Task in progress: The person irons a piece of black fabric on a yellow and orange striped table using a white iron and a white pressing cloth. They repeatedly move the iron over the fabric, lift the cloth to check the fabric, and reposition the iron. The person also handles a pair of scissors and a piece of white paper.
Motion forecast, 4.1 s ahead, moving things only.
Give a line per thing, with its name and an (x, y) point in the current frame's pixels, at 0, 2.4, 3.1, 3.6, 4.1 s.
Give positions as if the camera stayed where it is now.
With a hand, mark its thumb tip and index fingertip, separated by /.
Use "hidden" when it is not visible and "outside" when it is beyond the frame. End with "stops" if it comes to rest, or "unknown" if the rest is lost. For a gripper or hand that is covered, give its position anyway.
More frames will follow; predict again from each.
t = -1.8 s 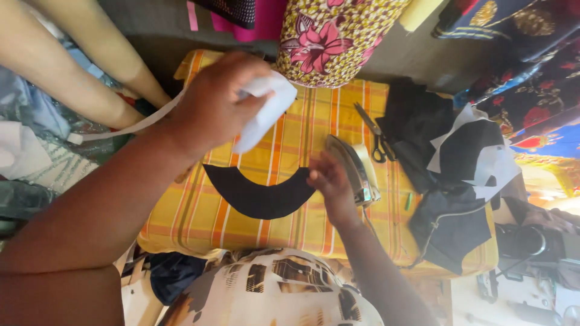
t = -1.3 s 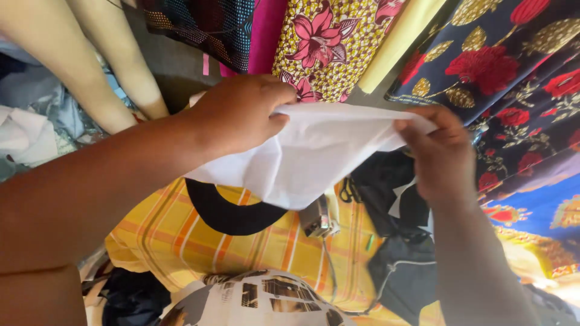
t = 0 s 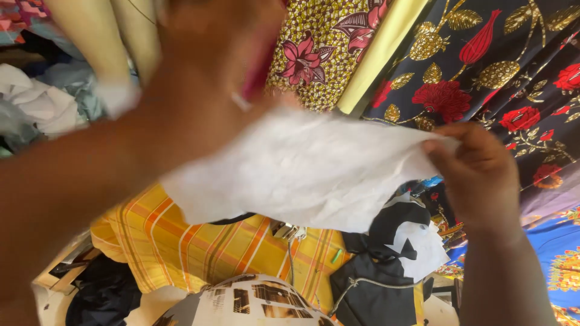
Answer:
white rectangular pressing cloth: (299, 172) hidden hidden (225, 289) (226, 218)
crumpled white sheet with trailing strip: hidden (225, 127) (224, 128) (210, 136) (210, 136)
left hand: (311, 140)/(309, 57) (209, 84)/(209, 76) (193, 153)/(195, 151) (196, 208)/(218, 200) (177, 195)/(183, 191)

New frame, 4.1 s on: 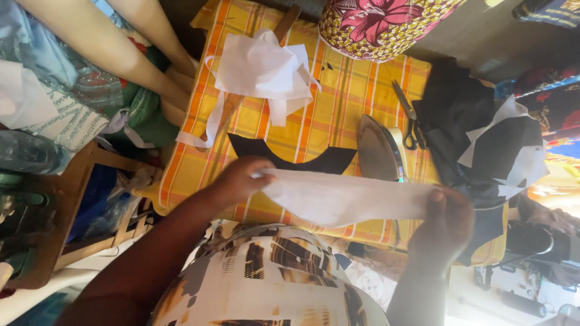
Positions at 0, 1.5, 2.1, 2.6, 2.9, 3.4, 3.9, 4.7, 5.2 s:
white rectangular pressing cloth: (343, 197) (301, 161) (301, 164) (299, 167) (301, 166) (303, 167) (298, 152) stops
white and chrome iron: (382, 151) (382, 151) (382, 151) (382, 151) (382, 151) (382, 151) (382, 157) (320, 165) (335, 170)
left hand: (273, 181)/(274, 171) (236, 143)/(232, 134) (232, 151)/(229, 136) (229, 158)/(227, 143) (229, 157)/(229, 145) (229, 159)/(230, 148) (250, 170)/(252, 158) (267, 161)/(267, 138) (285, 179)/(272, 144)
right hand: (436, 195)/(439, 192) (324, 210)/(329, 186) (326, 215)/(331, 194) (327, 216)/(332, 196) (327, 216)/(333, 196) (369, 194)/(364, 186) (403, 139)/(402, 146) (311, 155)/(312, 141) (325, 160)/(335, 149)

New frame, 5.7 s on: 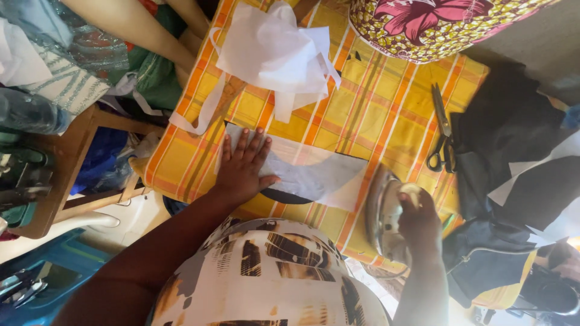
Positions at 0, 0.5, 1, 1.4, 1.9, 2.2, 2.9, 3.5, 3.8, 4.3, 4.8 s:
white and chrome iron: (391, 213) (406, 222) (398, 221) (382, 216) (297, 169) (355, 179) (413, 226) (291, 173) (283, 167) (367, 191) (423, 232)
left hand: (278, 180)/(269, 140) (321, 196)/(329, 163) (328, 207)/(346, 176) (295, 183)/(296, 149) (269, 177)/(259, 135) (268, 178)/(259, 137) (265, 175)/(251, 134) (243, 164)/(239, 136) (241, 165)/(237, 137) (239, 166)/(236, 139) (271, 164)/(274, 147)
right hand: (409, 191)/(421, 191) (435, 203)/(440, 203) (423, 210)/(427, 202) (385, 200)/(396, 190) (286, 160)/(300, 141) (354, 164)/(373, 153) (428, 207)/(445, 204) (276, 161)/(293, 141) (269, 155)/(285, 137) (372, 178)/(391, 168) (448, 223)/(445, 229)

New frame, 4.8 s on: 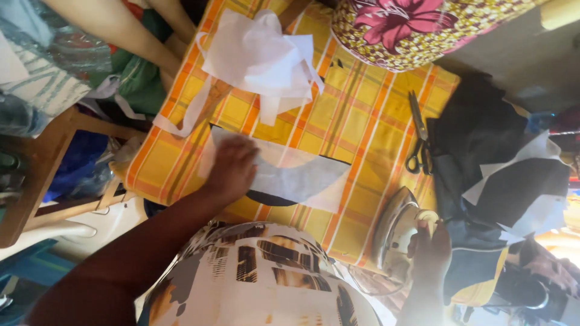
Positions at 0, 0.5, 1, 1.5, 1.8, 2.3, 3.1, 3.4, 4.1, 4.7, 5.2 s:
curved black fabric piece: (274, 195) (274, 195) (269, 195) (340, 196) (344, 210) (291, 138) (279, 140) stops
white rectangular pressing cloth: (281, 176) (281, 176) (281, 187) (342, 188) (410, 177) (281, 159) (269, 171) stops
white and chrome iron: (402, 231) (410, 239) (404, 235) (404, 234) (406, 228) (402, 226) (315, 197) (285, 182) (357, 194) (319, 189) (307, 181)
left hand: (255, 167)/(258, 150) (323, 156)/(327, 156) (325, 173)/(323, 168) (346, 137)/(347, 138) (379, 152)/(383, 135) (226, 151)/(218, 146) (249, 167)/(254, 150) (256, 165)/(255, 140) (260, 174)/(257, 141) stops
right hand: (424, 221)/(422, 227) (434, 254)/(440, 249) (430, 249)/(439, 241) (430, 244)/(437, 236) (428, 237)/(437, 233) (427, 229)/(436, 226) (314, 181)/(331, 168) (277, 169)/(292, 152) (362, 178)/(377, 171) (320, 180)/(337, 168) (300, 167)/(319, 153)

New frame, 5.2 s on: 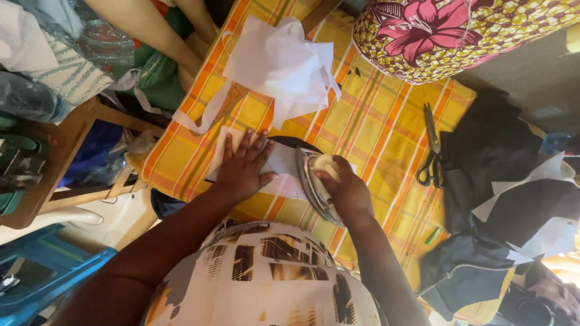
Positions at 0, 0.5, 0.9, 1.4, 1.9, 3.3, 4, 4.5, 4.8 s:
white and chrome iron: (320, 184) (381, 211) (359, 220) (260, 168) (290, 172) (333, 181) (244, 162) (291, 175) (353, 199)
left hand: (275, 175)/(272, 141) (273, 174)/(271, 141) (266, 177)/(263, 148) (226, 170)/(222, 142) (242, 178)/(231, 141) (216, 166)/(220, 151) (203, 160)/(207, 136) (209, 158)/(208, 134) (212, 160)/(212, 140)
right hand: (314, 170)/(334, 157) (393, 188)/(410, 191) (359, 201)/(378, 195) (251, 155)/(267, 141) (286, 159)/(305, 146) (336, 178)/(345, 158) (237, 168)/(232, 143) (284, 173)/(289, 150) (358, 187)/(370, 177)

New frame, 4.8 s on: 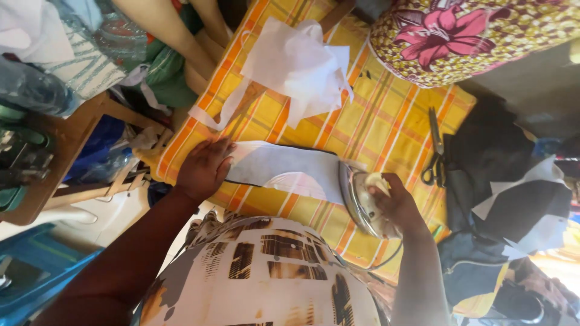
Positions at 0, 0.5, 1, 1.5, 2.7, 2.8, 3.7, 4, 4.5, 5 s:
curved black fabric piece: (299, 151) (299, 151) (299, 151) (299, 151) (308, 151) (314, 159) (429, 268) outside outside outside
white rectangular pressing cloth: (287, 170) (287, 170) (287, 170) (287, 170) (400, 235) (414, 247) outside hidden outside outside
white and chrome iron: (367, 199) (407, 180) (403, 166) (400, 165) (404, 172) stops
black-handled scissors: (437, 149) (437, 149) (437, 149) (437, 149) (435, 200) (436, 212) outside outside outside outside
left hand: (231, 159)/(232, 140) (233, 161)/(237, 145) (230, 162)/(234, 146) (229, 162)/(235, 147) (245, 179)/(242, 172) (247, 186)/(245, 181) (415, 312)/(425, 311) outside outside outside
right hand: (371, 188)/(380, 179) (423, 162)/(441, 167) (413, 150)/(442, 147) (414, 155)/(410, 146) (430, 205)/(432, 210) (439, 222)/(437, 221) outside outside outside outside

